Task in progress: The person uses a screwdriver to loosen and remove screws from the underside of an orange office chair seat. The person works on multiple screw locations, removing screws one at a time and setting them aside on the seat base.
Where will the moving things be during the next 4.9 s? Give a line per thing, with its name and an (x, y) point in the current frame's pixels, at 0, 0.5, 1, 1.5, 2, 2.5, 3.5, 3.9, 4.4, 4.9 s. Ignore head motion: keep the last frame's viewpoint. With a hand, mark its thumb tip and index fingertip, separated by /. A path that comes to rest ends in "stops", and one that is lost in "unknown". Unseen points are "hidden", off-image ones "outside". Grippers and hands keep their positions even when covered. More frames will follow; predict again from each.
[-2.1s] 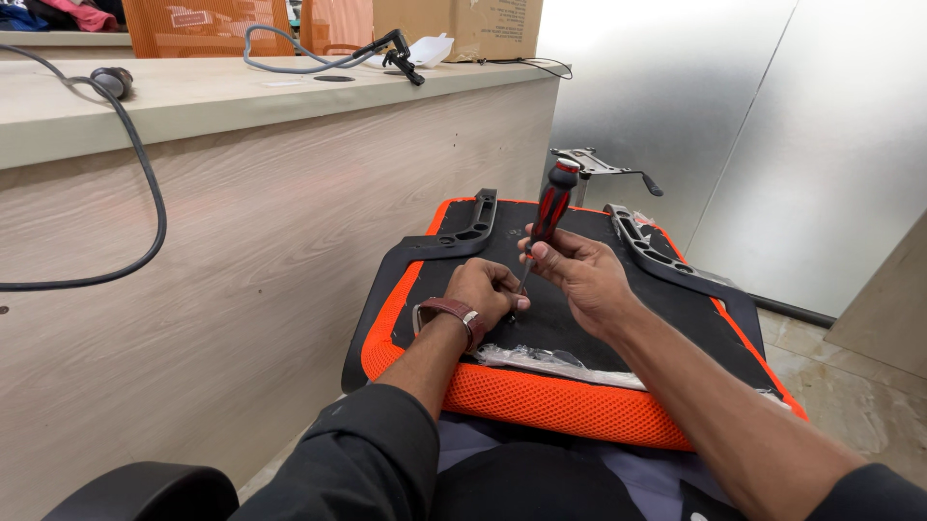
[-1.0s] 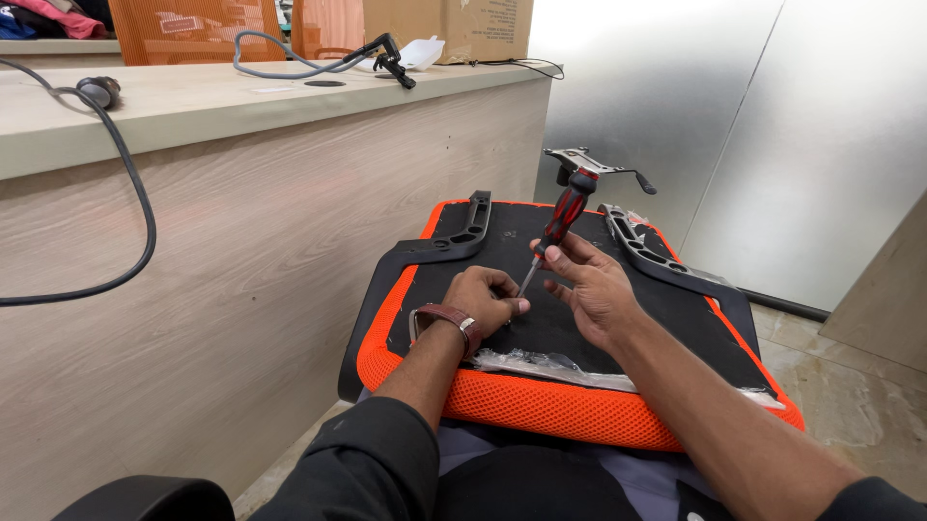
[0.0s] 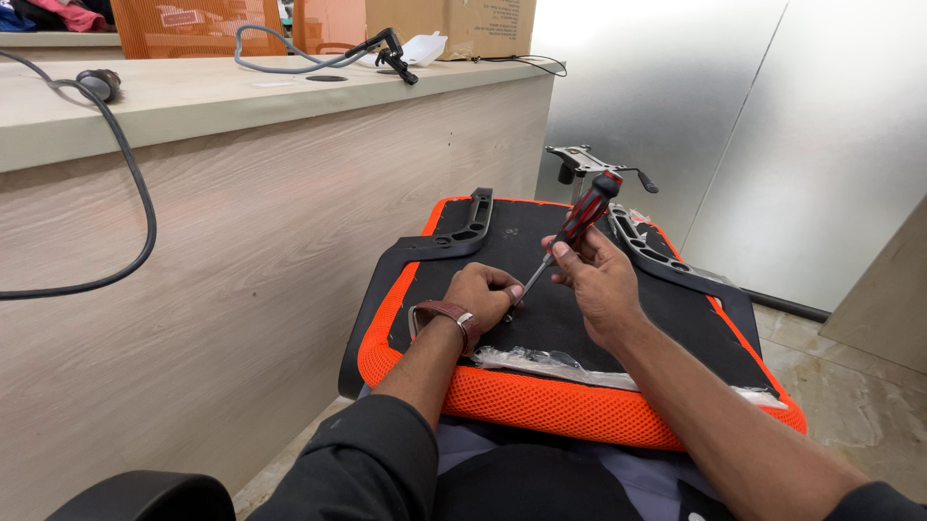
red and black screwdriver: (571, 230) (554, 225) (538, 219) (554, 228) (560, 229) (568, 232) (549, 220) stops
left hand: (520, 292)/(523, 294) (524, 298)/(522, 292) (521, 302)/(516, 295) (524, 303)/(524, 297) stops
right hand: (559, 248)/(561, 221) (532, 249)/(540, 237) (537, 246)/(529, 234) (542, 247)/(533, 241) (546, 256)/(549, 237) (548, 251)/(549, 236) (531, 239)/(529, 231) (536, 236)/(531, 230) (540, 246)/(529, 236) (539, 245)/(527, 242)

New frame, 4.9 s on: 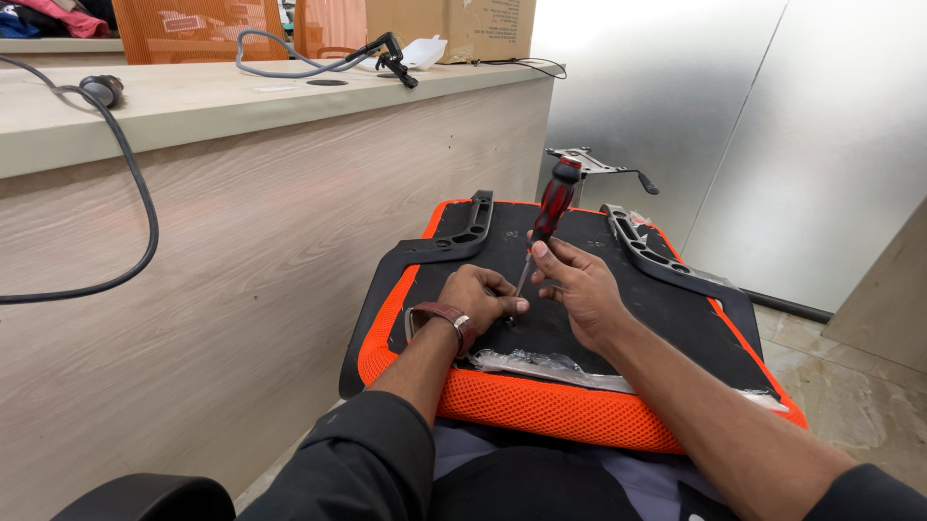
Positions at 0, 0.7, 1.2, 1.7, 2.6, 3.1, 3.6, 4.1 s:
red and black screwdriver: (546, 223) (550, 230) (555, 229) (557, 231) (569, 240) (564, 226) (537, 210) (543, 214)
right hand: (538, 246)/(526, 244) (516, 274)/(521, 251) (520, 279)/(522, 258) (520, 283)/(519, 258) (526, 253)/(551, 231) (542, 236)/(538, 244) (527, 219)/(528, 211) (535, 233)/(533, 222)

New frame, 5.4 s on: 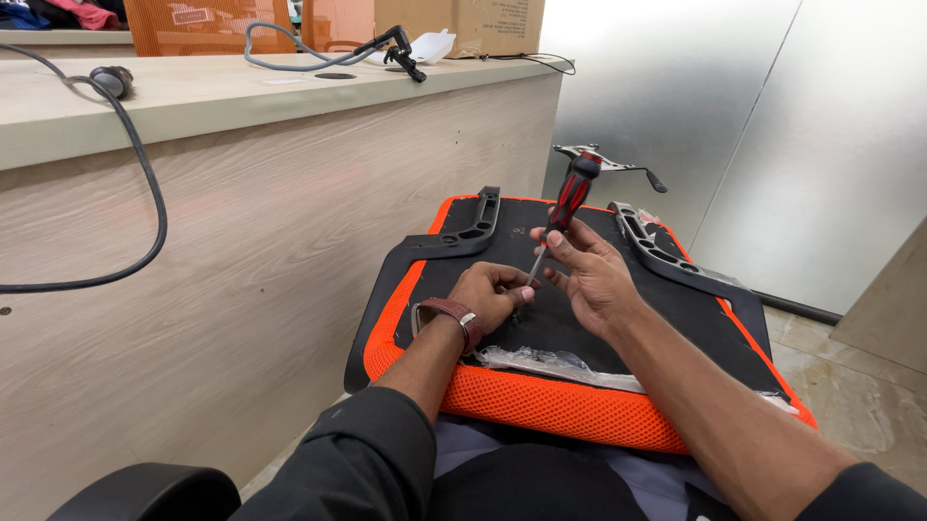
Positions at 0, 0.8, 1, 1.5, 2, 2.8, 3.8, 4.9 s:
red and black screwdriver: (561, 217) (571, 222) (568, 224) (574, 225) stops
left hand: (534, 295)/(534, 288) (535, 304)/(526, 295) (535, 293)/(536, 292) (530, 298)/(535, 301) (533, 296)/(533, 298) (523, 331)/(520, 305) (522, 325)/(522, 296) (463, 255)/(484, 247)

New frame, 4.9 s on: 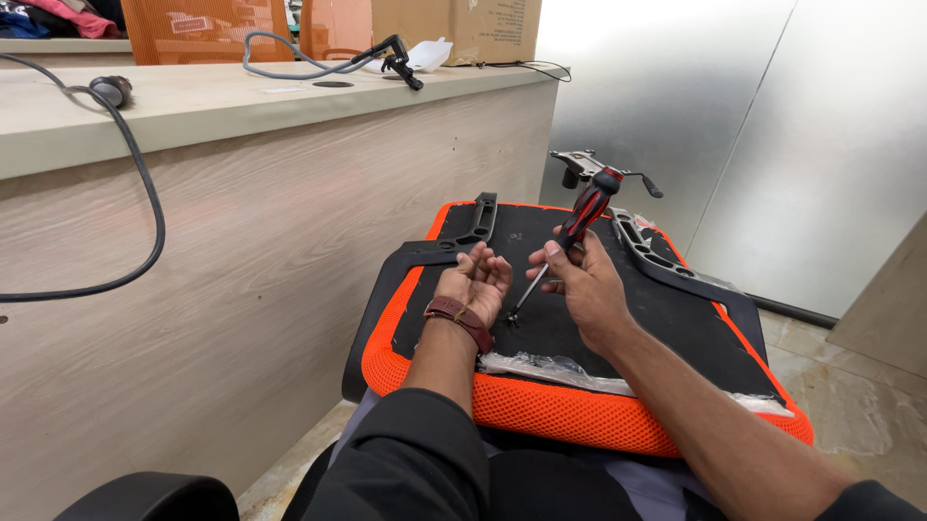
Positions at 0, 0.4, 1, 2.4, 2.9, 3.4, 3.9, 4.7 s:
left hand: (460, 256)/(481, 248) (525, 280)/(527, 280) (535, 298)/(524, 297) (549, 276)/(556, 279) (550, 285)/(555, 285) (541, 299)/(546, 294) (542, 275)/(549, 286) (532, 291)/(537, 287)
right hand: (551, 244)/(549, 235) (551, 242)/(551, 230) (549, 241)/(552, 223) (435, 353)/(440, 340) (438, 330)/(443, 316) (453, 304)/(447, 298) (578, 239)/(582, 281) (559, 236)/(555, 227)

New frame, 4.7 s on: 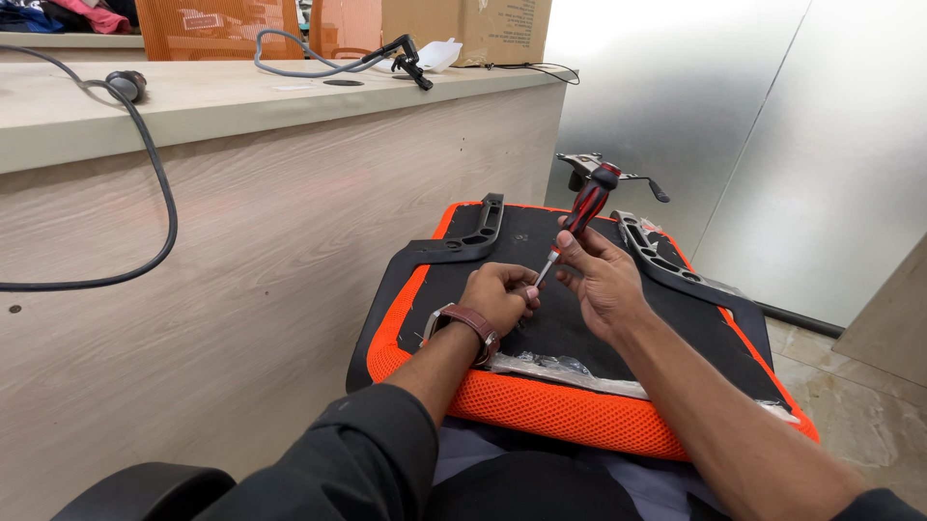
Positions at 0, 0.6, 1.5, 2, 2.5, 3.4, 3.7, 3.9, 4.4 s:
red and black screwdriver: (574, 224) (577, 225) (553, 219) (564, 221) (561, 214) (566, 219) stops
left hand: (536, 290)/(541, 286) (545, 294)/(536, 292) (542, 311)/(520, 309) (534, 322)/(523, 313) (533, 327)/(527, 307) (533, 328)/(522, 305) (533, 329)/(523, 310) (525, 322)/(531, 303) (531, 319)/(528, 307)
right hand: (563, 235)/(559, 227) (564, 242)/(563, 224) (536, 243)/(538, 226) (539, 236)/(542, 223) (544, 232)/(544, 224) (553, 239)/(567, 207) (549, 237)/(546, 221) (534, 245)/(545, 237) (528, 242)/(548, 214)

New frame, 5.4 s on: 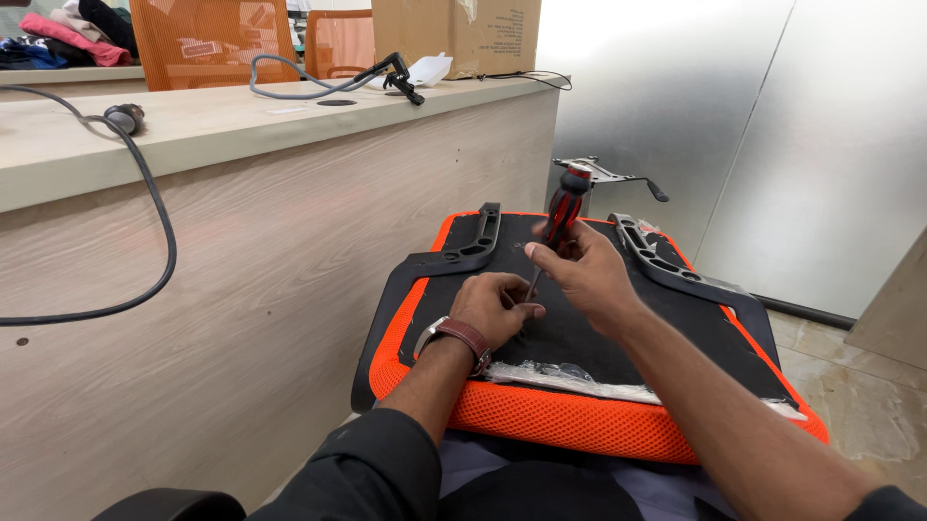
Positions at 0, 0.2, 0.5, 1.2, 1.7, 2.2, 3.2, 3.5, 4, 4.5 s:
red and black screwdriver: (556, 232) (561, 230) (557, 227) (575, 235) (568, 235) (584, 241) (588, 240) (579, 236) stops
right hand: (527, 250)/(535, 234) (530, 245)/(543, 234) (535, 251)/(544, 231) (547, 247)/(558, 238) (535, 255)/(546, 239) (547, 257)/(564, 246) (561, 244)/(568, 234) (553, 252)/(565, 233) (547, 253)/(565, 245) (544, 254)/(564, 246)

